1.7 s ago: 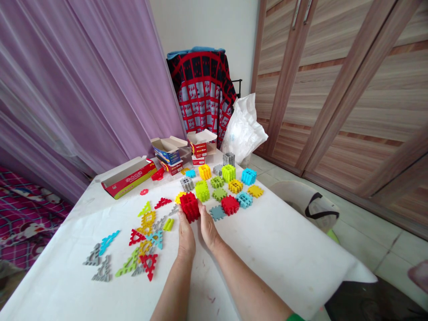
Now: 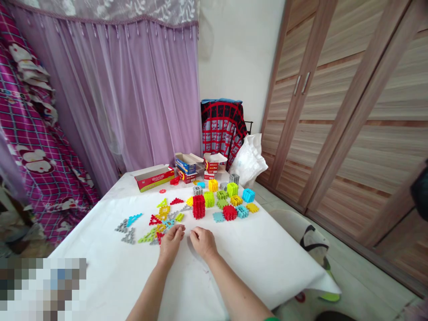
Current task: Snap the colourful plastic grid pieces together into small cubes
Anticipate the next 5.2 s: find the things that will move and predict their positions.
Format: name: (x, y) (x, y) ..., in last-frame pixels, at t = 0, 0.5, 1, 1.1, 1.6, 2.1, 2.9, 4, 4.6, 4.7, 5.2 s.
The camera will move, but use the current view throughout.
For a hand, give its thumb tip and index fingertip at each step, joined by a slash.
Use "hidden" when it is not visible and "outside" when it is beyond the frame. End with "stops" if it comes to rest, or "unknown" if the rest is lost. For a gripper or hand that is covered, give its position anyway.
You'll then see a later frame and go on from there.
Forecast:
left hand: (184, 226)/(184, 228) (176, 233)/(176, 234) (174, 237)/(174, 238) (174, 236)/(175, 237) (181, 225)/(183, 221) (186, 206)/(189, 202) (190, 208)/(194, 202) (175, 223)/(174, 213) (181, 227)/(184, 221) (182, 228)/(186, 222) (159, 239)/(158, 228)
right hand: (192, 232)/(191, 239) (193, 234)/(192, 242) (199, 230)/(194, 227) (200, 228)/(195, 226) (211, 216)/(208, 211) (208, 211)/(210, 199) (207, 210)/(209, 197) (206, 218)/(210, 205) (207, 219)/(210, 210) stops

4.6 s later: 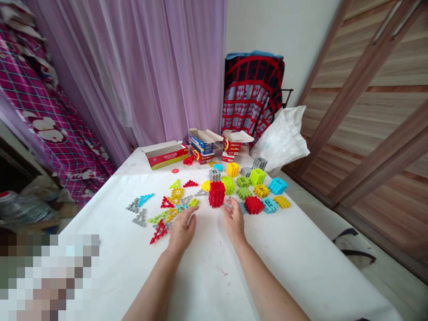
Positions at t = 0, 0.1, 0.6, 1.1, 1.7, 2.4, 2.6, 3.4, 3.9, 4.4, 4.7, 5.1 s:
red plastic grid block: (217, 187) (217, 187) (217, 187) (217, 187) (217, 187) (217, 188) (217, 187) (195, 215) (197, 214) (197, 214) (197, 214) (200, 211)
left hand: (195, 216)/(198, 209) (196, 217)/(200, 211) (171, 223)/(170, 211) (165, 210)/(163, 207) (160, 208)/(159, 203) (158, 208)/(159, 203) (158, 208)/(159, 202) (158, 208)/(159, 201) (181, 220)/(179, 212) (192, 224)/(188, 206) (194, 222)/(190, 210) (198, 220)/(193, 209)
right hand: (224, 208)/(228, 198) (224, 208)/(228, 198) (224, 208)/(228, 198) (225, 207)/(229, 197) (222, 194)/(217, 175) (219, 198)/(208, 177) (219, 195)/(208, 175) (197, 223)/(186, 204) (213, 221)/(206, 213) (203, 223)/(204, 217) (204, 219)/(204, 217) (208, 217)/(206, 214)

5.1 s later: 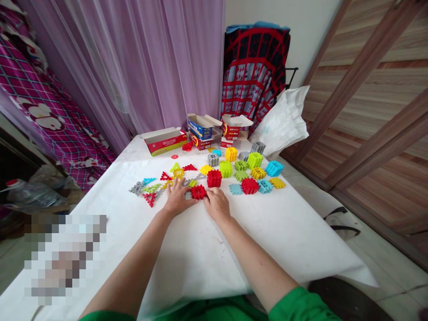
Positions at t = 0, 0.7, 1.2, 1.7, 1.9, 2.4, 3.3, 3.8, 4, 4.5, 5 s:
red plastic grid block: (214, 177) (214, 177) (214, 177) (214, 177) (214, 177) (213, 178) (218, 197) stops
left hand: (197, 200)/(192, 191) (194, 200)/(192, 190) (194, 199)/(192, 191) (193, 201)/(191, 191) (189, 198)/(187, 189) (187, 197)/(185, 189) (187, 197)/(186, 189) (194, 184)/(196, 180) (202, 179)/(205, 177) (203, 179)/(204, 173) unknown
right hand: (205, 197)/(204, 195) (206, 199)/(204, 196) (207, 199)/(205, 197) (217, 187)/(213, 184) (218, 183)/(210, 166) (216, 186)/(206, 167) (222, 204)/(211, 182) (226, 182)/(221, 176) (224, 181)/(220, 175) (222, 180)/(219, 172) (220, 179)/(219, 170)

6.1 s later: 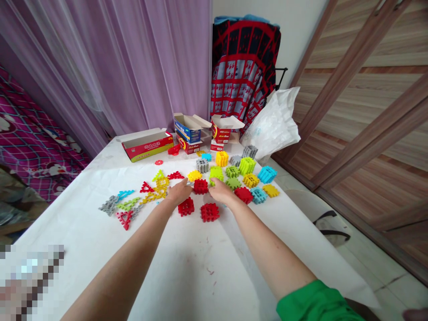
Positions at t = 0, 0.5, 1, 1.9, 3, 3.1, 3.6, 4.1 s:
left hand: (189, 187)/(188, 180) (150, 199)/(148, 188) (149, 202)/(146, 191) stops
right hand: (210, 190)/(210, 180) (212, 223)/(199, 197) (211, 215)/(199, 195) (216, 217)/(214, 195) (213, 212)/(204, 197) stops

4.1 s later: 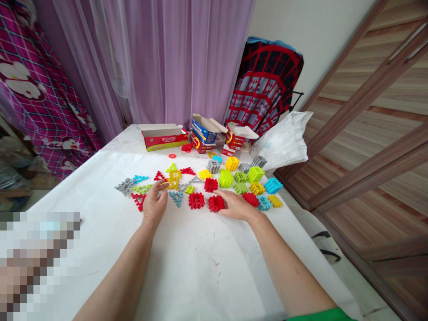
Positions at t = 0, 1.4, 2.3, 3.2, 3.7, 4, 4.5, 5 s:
left hand: (165, 190)/(164, 180) (222, 209)/(210, 196) (224, 206)/(215, 193) (162, 192)/(161, 180) (156, 193)/(154, 181) stops
right hand: (221, 211)/(213, 191) (234, 200)/(228, 191) (235, 196)/(227, 190) (222, 208)/(216, 185) stops

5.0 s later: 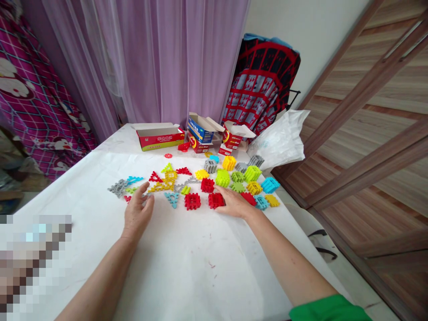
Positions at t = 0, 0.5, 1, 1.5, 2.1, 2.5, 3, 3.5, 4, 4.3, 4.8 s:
left hand: (152, 195)/(149, 183) (171, 206)/(175, 194) (192, 208)/(192, 183) (192, 207)/(197, 184) (214, 205)/(207, 185) unknown
right hand: (217, 210)/(211, 188) (221, 202)/(218, 186) (229, 205)/(223, 202) (232, 205)/(226, 202) (227, 206)/(228, 191) (224, 210)/(228, 190) (223, 211)/(228, 191) (229, 213)/(220, 209) (220, 214)/(211, 211) stops

